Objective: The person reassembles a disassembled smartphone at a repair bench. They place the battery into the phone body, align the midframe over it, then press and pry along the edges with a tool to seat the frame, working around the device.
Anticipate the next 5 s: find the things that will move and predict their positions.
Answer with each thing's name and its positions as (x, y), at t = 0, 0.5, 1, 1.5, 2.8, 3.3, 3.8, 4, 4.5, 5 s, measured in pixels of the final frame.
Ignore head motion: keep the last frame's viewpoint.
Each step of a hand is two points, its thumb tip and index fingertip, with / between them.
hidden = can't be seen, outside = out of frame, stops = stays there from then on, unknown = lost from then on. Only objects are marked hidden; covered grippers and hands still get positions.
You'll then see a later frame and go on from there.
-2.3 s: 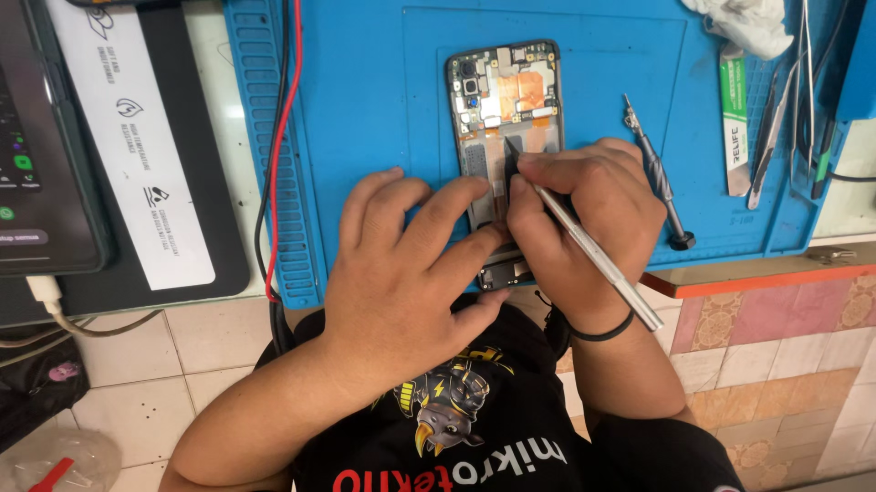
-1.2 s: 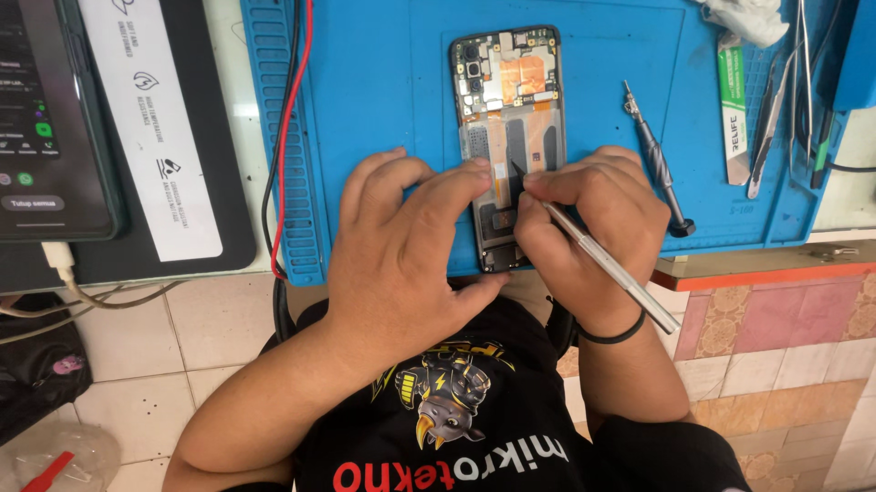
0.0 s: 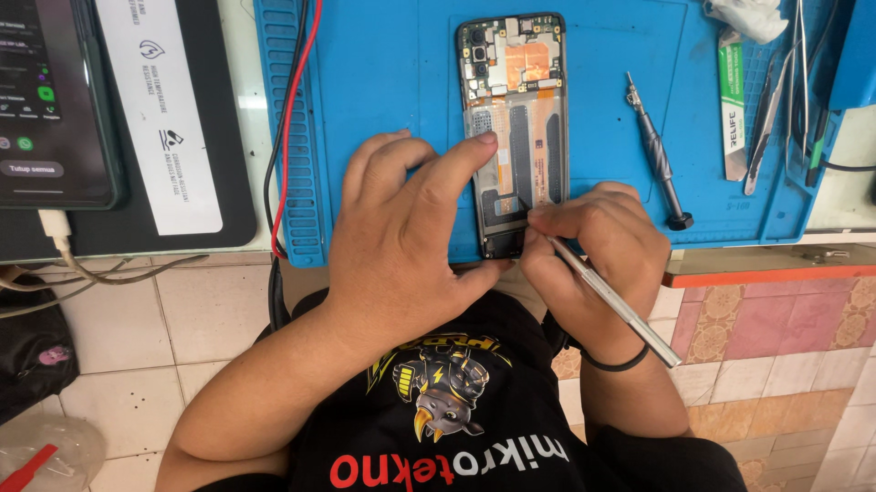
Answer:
silver precision knife: (600, 284) (630, 275) (579, 191) (573, 193) (587, 283) (592, 285) (613, 289) (687, 280) outside outside
left hand: (500, 261)/(485, 140) (501, 261)/(491, 139) (502, 268)/(474, 225) (506, 270)/(478, 230) (503, 250)/(496, 150) (501, 250)/(494, 152) (503, 262)/(494, 154) (505, 263)/(500, 167) (492, 269)/(484, 221) (498, 270)/(478, 217)
right hand: (537, 230)/(549, 226) (546, 224)/(558, 218) (520, 153)/(531, 143) (514, 148)/(527, 141) (525, 226)/(538, 219) (524, 228)/(536, 224) (529, 238)/(542, 231) (579, 230)/(596, 223) outside (868, 199)/outside

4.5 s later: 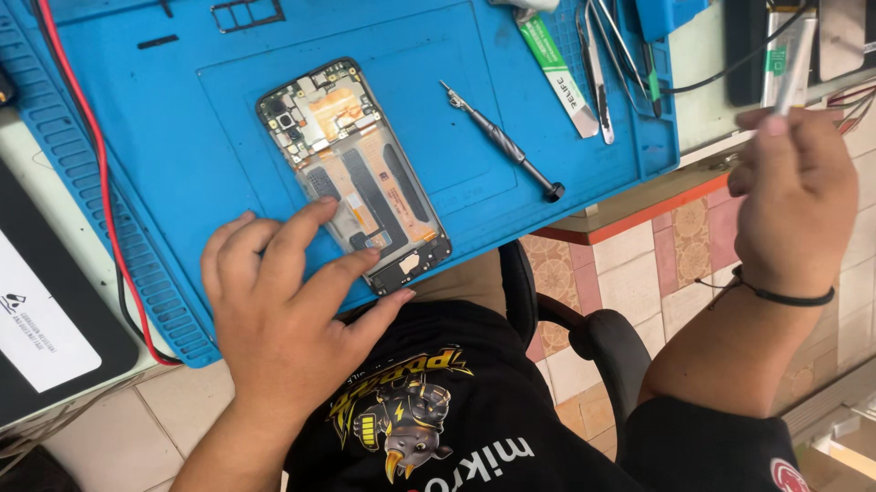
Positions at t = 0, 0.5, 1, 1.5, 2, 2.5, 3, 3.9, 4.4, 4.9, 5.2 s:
silver precision knife: (790, 82) (702, 96) stops
clear plastic film strip: (350, 198) (350, 198) (350, 198) (352, 192) (355, 201) (359, 209) (357, 211) (403, 245) (431, 248) (430, 220) (429, 212)
left hand: (399, 296)/(367, 258) (403, 297)/(358, 257) (404, 291)/(357, 252) (404, 293)/(355, 254) (411, 295)/(379, 235) (414, 291)/(355, 239) (410, 286)/(333, 206) (413, 291)/(369, 214) (416, 296)/(370, 215) (421, 291)/(378, 216) (419, 293)/(379, 217)
right hand: (773, 135)/(749, 142) (721, 107)/(738, 78) (359, 187)/(339, 145) (377, 165)/(356, 153) (401, 198)/(367, 179) (410, 258)/(405, 246) (399, 213)/(357, 185) (439, 270)/(427, 259) (459, 237)/(467, 242) (452, 195)/(451, 197) (447, 178)/(446, 181)

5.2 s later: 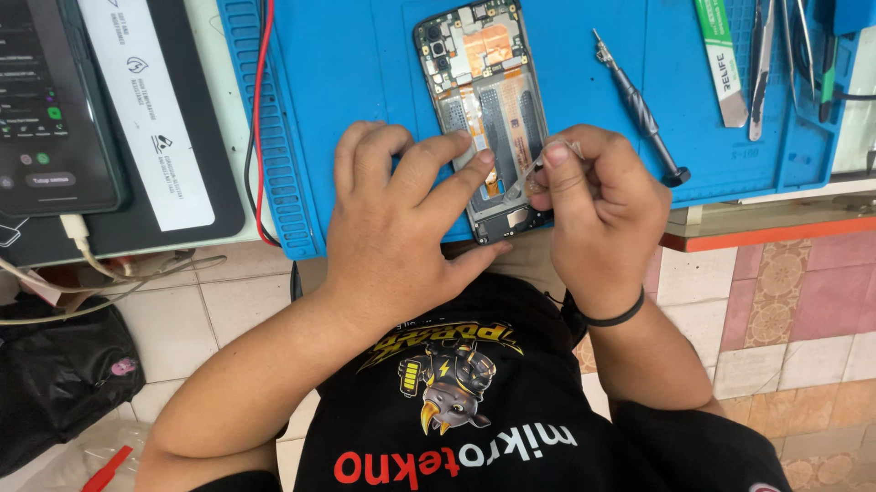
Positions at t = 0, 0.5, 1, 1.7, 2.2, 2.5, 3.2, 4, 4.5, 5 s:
clear plastic film strip: (537, 167) (575, 277) (460, 308) (383, 295) (280, 279) hidden hidden hidden hidden hidden
left hand: (497, 249)/(484, 162) (496, 263)/(486, 163) (458, 322)/(455, 314) (379, 316)/(371, 292) (292, 269)/(292, 264) (245, 202)/(233, 206) (259, 133)/(257, 137) (408, 414)/(422, 361) (512, 241)/(484, 151) (508, 242)/(466, 161)
right hand: (560, 139)/(558, 143) (569, 288)/(595, 268) (494, 317)/(467, 309) (396, 275)/(382, 286) (373, 246)/(359, 280) (362, 250)/(345, 278) (358, 249)/(348, 259) (537, 139)/(544, 111) (486, 97)/(487, 81) (479, 98)/(482, 70)

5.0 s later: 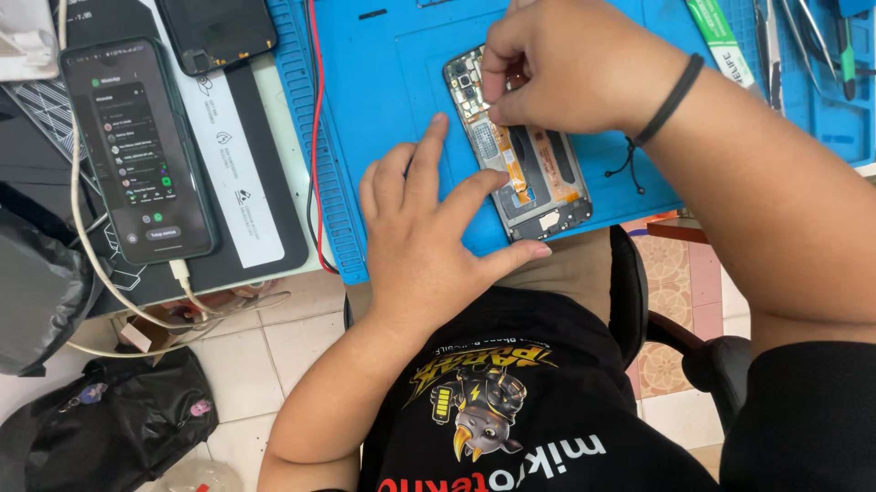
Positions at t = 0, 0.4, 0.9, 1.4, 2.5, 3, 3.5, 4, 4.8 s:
smartphone midframe: (517, 142) (517, 142) (517, 142) (517, 142) (524, 136) (559, 110) (561, 89) (601, 95) (510, 151)
orange flex cable: (511, 161) (511, 161) (511, 161) (512, 157) (533, 169) (671, 113) (629, 123) (550, 300) (492, 358)
left hand: (545, 250)/(497, 178) (544, 247)/(496, 178) (545, 248)/(497, 179) (546, 248)/(499, 178) (525, 267)/(493, 162) (456, 208)/(432, 153) (587, 212)/(565, 150) (550, 345)/(563, 249) (488, 407)/(511, 381)
right hand: (501, 122)/(501, 98) (503, 117)/(501, 113) (497, 113)/(492, 97) (492, 113)/(493, 94) (539, 252)/(580, 194) (571, 216)/(591, 164) (626, 206)/(620, 176) (696, 199)/(652, 138) (603, 112)/(600, 79)

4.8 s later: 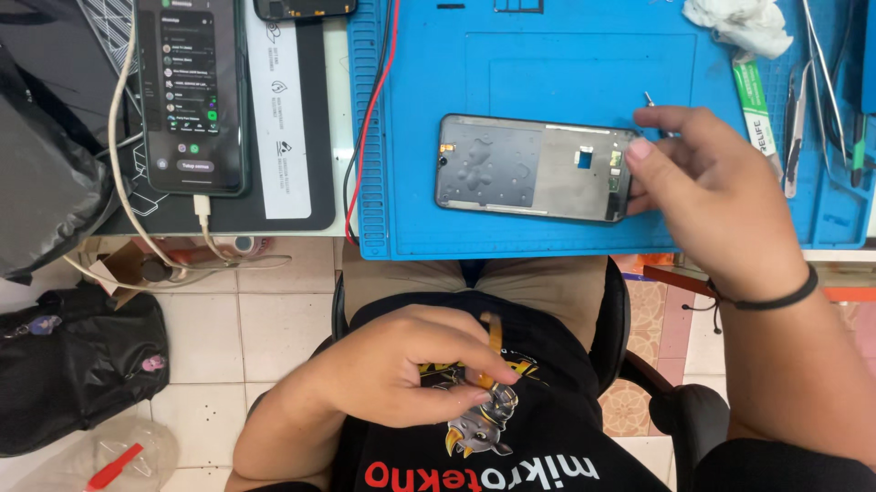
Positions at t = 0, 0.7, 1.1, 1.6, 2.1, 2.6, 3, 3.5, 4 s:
orange flex cable: (491, 355) (504, 386) (622, 173) hidden hidden hidden outside stops
left hand: (477, 402)/(505, 380) (478, 415)/(520, 400) (444, 372)/(475, 282) (530, 319)/(515, 282) (518, 322)/(508, 294) (513, 401)/(495, 384) (483, 298)/(459, 276) (501, 279)/(474, 268) (469, 348)/(479, 300)
right hand: (633, 150)/(634, 120) (551, 385)/(540, 369) (683, 226)/(684, 206) unknown

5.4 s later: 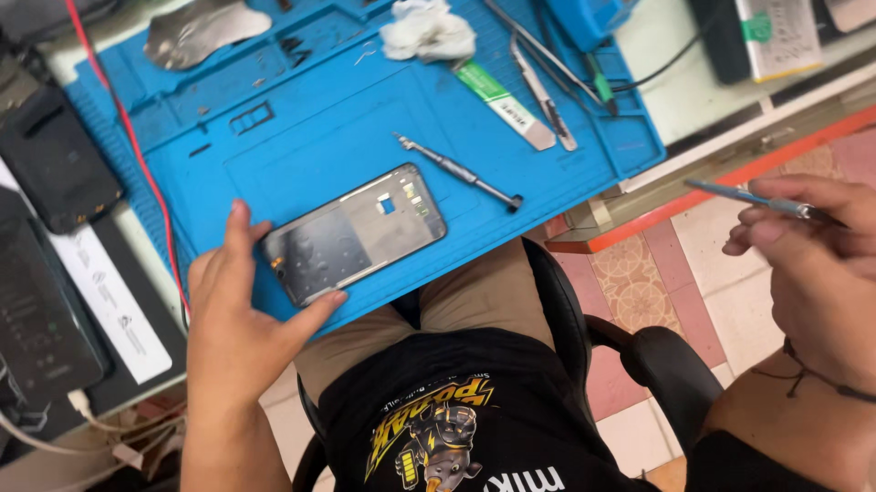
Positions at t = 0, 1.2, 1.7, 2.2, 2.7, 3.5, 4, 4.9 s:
smartphone midframe: (353, 235) (364, 229) (376, 211) stops
silver precision knife: (780, 206) (475, 122) (397, 195) (334, 213) (347, 227) (361, 225) (362, 227) (355, 229)
left hand: (334, 302)/(230, 203) (354, 294)/(217, 202) (361, 297)/(218, 201) (346, 305)/(213, 200) (349, 301)/(212, 200) (352, 298)/(212, 201) stops
right hand: (762, 225)/(769, 196) (459, 127)/(462, 120) (394, 186)/(380, 173) (322, 223)/(318, 214) (314, 224)/(324, 225) (308, 235)/(327, 236) (308, 234)/(326, 237) (296, 235)/(314, 236)

